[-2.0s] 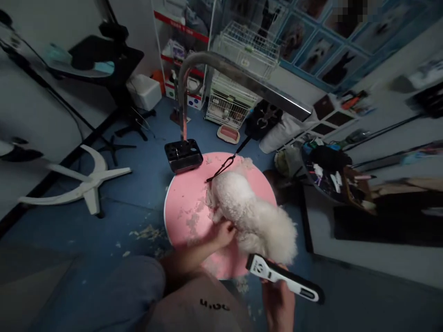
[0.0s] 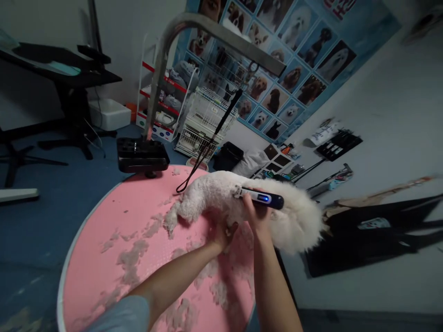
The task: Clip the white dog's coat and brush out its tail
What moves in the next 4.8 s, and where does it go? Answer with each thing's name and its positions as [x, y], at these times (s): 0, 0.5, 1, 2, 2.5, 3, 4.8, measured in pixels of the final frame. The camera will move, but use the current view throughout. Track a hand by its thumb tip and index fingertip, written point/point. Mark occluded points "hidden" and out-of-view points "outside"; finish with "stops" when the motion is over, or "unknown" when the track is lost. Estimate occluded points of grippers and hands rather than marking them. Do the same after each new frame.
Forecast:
black and white electric hair clipper: [259, 196] [254, 200] [291, 255] [221, 272] [230, 271] [239, 270] [186, 266]
small white dog: [239, 196] [246, 199] [258, 203] [256, 208] [216, 213] [168, 220] [181, 248]
right hand: [249, 197]/[255, 191] [242, 201]/[248, 191] [270, 245]/[276, 234] [220, 267]/[216, 271] unknown

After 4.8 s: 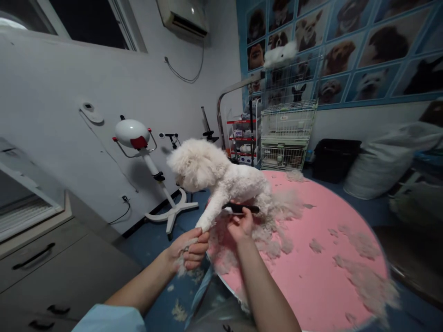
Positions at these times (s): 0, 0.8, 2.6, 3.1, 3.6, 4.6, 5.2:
black and white electric hair clipper: [242, 209] [253, 234] [238, 204] [241, 196] [240, 208] [241, 218] [240, 215]
small white dog: [225, 182] [235, 183] [253, 194] [256, 193] [254, 195] [246, 193] [246, 185]
left hand: [203, 230]/[195, 243] [221, 202]/[225, 188] [258, 172]/[248, 184] [252, 176]/[245, 186] [253, 187]/[244, 196] [248, 194]/[241, 200] [249, 198]/[248, 200]
right hand: [241, 208]/[237, 207] [264, 242]/[252, 224] [231, 201]/[243, 193] [231, 202]/[244, 191] [232, 210]/[241, 201] [236, 222]/[245, 209] [235, 224]/[245, 207]

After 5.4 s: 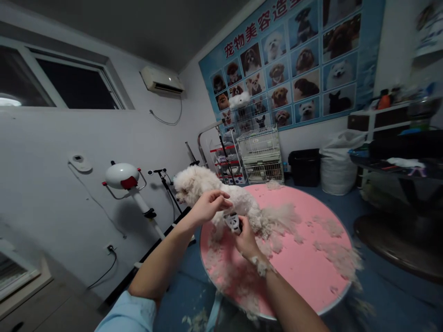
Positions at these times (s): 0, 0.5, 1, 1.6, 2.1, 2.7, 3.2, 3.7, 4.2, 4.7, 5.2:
black and white electric hair clipper: [234, 223] [252, 292] [279, 257] [229, 224] [258, 261] [273, 237] [252, 200] [224, 205] [241, 210] [223, 218] [231, 228]
small white dog: [226, 194] [225, 201] [225, 201] [226, 197] [223, 202] [219, 203] [213, 202] [208, 200] [211, 198] stops
left hand: [227, 196]/[230, 197] [225, 233]/[227, 229] [241, 237]/[238, 237] [224, 227]/[213, 235] [225, 224]/[223, 227] [205, 239]/[202, 245] [198, 243]/[195, 249] [190, 244]/[188, 250] [185, 236]/[183, 243] [185, 226]/[180, 230] [187, 215]/[181, 220]
right hand: [227, 229]/[233, 216] [248, 258]/[248, 265] [271, 245]/[272, 241] [225, 232]/[226, 219] [259, 239]/[259, 243] [278, 237]/[275, 232] [251, 196]/[248, 198] [216, 205]/[218, 207] [230, 207]/[230, 211] [223, 212]/[219, 216] [215, 222]/[223, 214]

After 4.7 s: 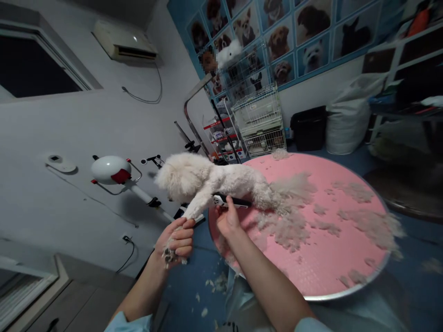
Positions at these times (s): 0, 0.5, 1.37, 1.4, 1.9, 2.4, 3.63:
black and white electric hair clipper: [232, 201] [245, 215] [232, 214] [227, 211] [221, 209] hidden [267, 199]
small white dog: [216, 182] [218, 183] [216, 181] [215, 181] [211, 181] [203, 182] [218, 187]
left hand: [189, 220]/[183, 227] [187, 209]/[182, 216] [186, 204]/[182, 209] [185, 203]/[182, 209] [188, 200]/[183, 206] [188, 196]/[184, 201] [246, 236]/[244, 241]
right hand: [230, 196]/[227, 199] [224, 210]/[232, 199] [216, 208]/[223, 196] [215, 208]/[221, 197] [213, 208]/[216, 197] unknown

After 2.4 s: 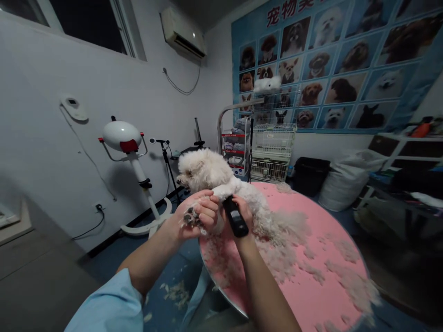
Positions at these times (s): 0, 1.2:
small white dog: [232, 188] [226, 196]
left hand: [213, 196]/[209, 198] [238, 252]/[234, 256]

